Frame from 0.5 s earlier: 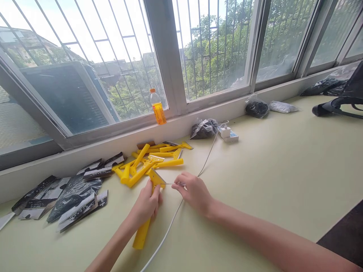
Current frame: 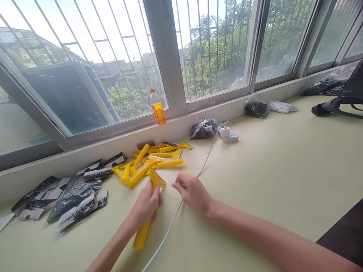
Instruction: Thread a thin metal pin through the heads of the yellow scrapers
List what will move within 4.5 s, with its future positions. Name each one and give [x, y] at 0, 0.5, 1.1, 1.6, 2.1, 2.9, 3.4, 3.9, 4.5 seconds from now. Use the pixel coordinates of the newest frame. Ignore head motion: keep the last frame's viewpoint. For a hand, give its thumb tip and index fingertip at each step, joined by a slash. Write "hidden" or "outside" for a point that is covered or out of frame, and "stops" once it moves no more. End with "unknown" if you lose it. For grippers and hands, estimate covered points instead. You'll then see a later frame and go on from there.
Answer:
yellow scraper: [148, 210] [148, 210] [148, 210] [148, 210] [148, 210] [148, 210] [148, 210] [148, 210] [140, 208]
left hand: [161, 185]/[159, 190] [162, 185]/[159, 189] [162, 185]/[159, 190] [162, 185]/[159, 190] [162, 185]/[158, 191] [161, 185]/[159, 190] [163, 186]/[159, 191] [163, 191]/[160, 187] [154, 181]/[150, 191]

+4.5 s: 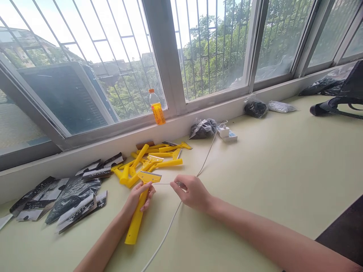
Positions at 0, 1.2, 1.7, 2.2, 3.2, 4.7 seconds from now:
yellow scraper: [140, 208] [133, 213] [134, 215] [133, 215] [134, 216] [152, 222]
left hand: [153, 181]/[150, 191] [147, 182]/[136, 199] [149, 183]/[159, 181] [151, 184]/[146, 201] [154, 185]/[147, 203] [166, 202]/[165, 192]

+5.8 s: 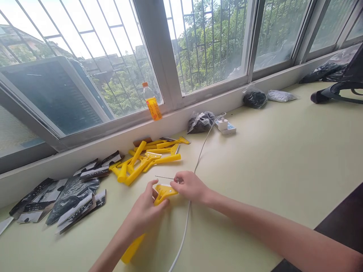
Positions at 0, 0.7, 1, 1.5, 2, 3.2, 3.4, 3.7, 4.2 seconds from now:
yellow scraper: [149, 221] [159, 218] [164, 206] [163, 200] [165, 197] [157, 198] [158, 200] [166, 206] [167, 207]
thin metal pin tool: [167, 178] [166, 175] [158, 180] [161, 191] [168, 173] [164, 180] [166, 178] [163, 177] [162, 183]
left hand: [168, 197]/[159, 182] [160, 187]/[158, 184] [151, 182]/[149, 182] [149, 181]/[145, 184] [148, 182]/[146, 181] [144, 179]/[141, 178] [145, 179]/[141, 179] [152, 182]/[150, 181] [152, 182]/[153, 180]
right hand: [173, 183]/[179, 187] [170, 180]/[172, 182] [165, 186]/[171, 192] [160, 202]/[170, 198] [174, 178]/[173, 183] [171, 182]/[173, 189] [172, 180]/[171, 186] [170, 180]/[169, 185] [169, 185]/[167, 191]

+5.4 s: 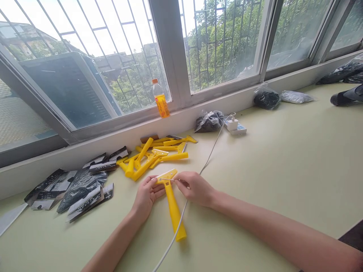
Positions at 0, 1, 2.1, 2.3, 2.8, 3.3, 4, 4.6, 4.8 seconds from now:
yellow scraper: [172, 205] [172, 205] [172, 206] [172, 206] [172, 206] [173, 206] [177, 202] [179, 198] [179, 198]
left hand: [159, 178]/[159, 177] [160, 179]/[160, 177] [161, 179]/[160, 178] [161, 178]/[160, 178] [160, 177]/[159, 177] [162, 177]/[160, 178] [156, 173]/[163, 174] [152, 178]/[146, 174] [153, 177]/[147, 174]
right hand: [177, 183]/[177, 188] [177, 184]/[175, 189] [176, 184]/[175, 190] [176, 185]/[175, 191] [176, 184]/[174, 189] [169, 191]/[178, 191] [173, 197]/[183, 198] [175, 195]/[183, 195] [176, 194]/[184, 194]

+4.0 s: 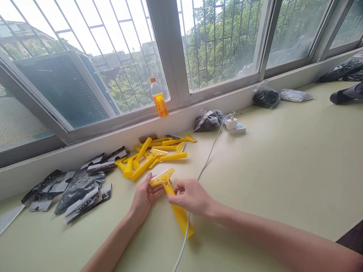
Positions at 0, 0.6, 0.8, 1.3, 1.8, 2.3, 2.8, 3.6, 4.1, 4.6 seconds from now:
yellow scraper: [175, 202] [177, 199] stops
left hand: [155, 173]/[162, 174] [150, 179]/[145, 174] [151, 178]/[146, 174] [159, 180]/[153, 175] [163, 181]/[159, 179] [158, 177]/[157, 175] [157, 188]/[155, 187] [157, 195]/[156, 197] [160, 191]/[159, 193] [160, 186]/[159, 185]

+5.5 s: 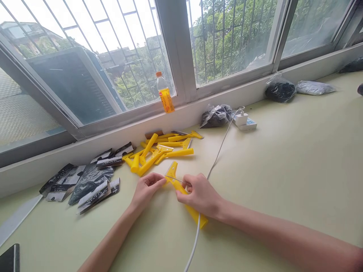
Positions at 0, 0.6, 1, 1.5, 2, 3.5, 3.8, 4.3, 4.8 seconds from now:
yellow scraper: [185, 195] [183, 195] [187, 193] [182, 195] [183, 198] [180, 196] [180, 197] [181, 200] [180, 202]
thin metal pin tool: [175, 178] [172, 181] [174, 186] [176, 192] [179, 178] [178, 185] [176, 185] [176, 187] [176, 189]
left hand: [167, 179]/[164, 181] [162, 182]/[167, 179] [165, 187]/[168, 185] [168, 195]/[170, 193] [157, 190]/[165, 187] [163, 183]/[169, 179] [158, 175]/[166, 174] [164, 185]/[167, 187] [163, 188]/[167, 190]
right hand: [179, 193]/[189, 193] [178, 196]/[188, 193] [185, 196]/[194, 194] [190, 202]/[190, 195] [186, 181]/[184, 188] [177, 196]/[190, 198] [176, 199]/[189, 199] [178, 202]/[188, 201] [177, 203]/[187, 203]

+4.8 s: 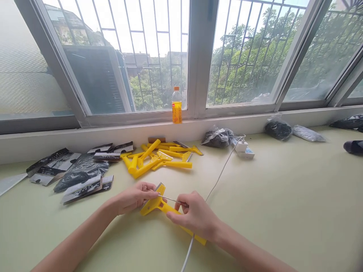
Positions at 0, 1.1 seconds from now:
yellow scraper: [172, 214] [170, 182]
thin metal pin tool: [170, 199] [171, 188]
left hand: [159, 195]/[161, 198] [160, 183]/[157, 181]
right hand: [169, 214]/[179, 216] [179, 193]/[175, 194]

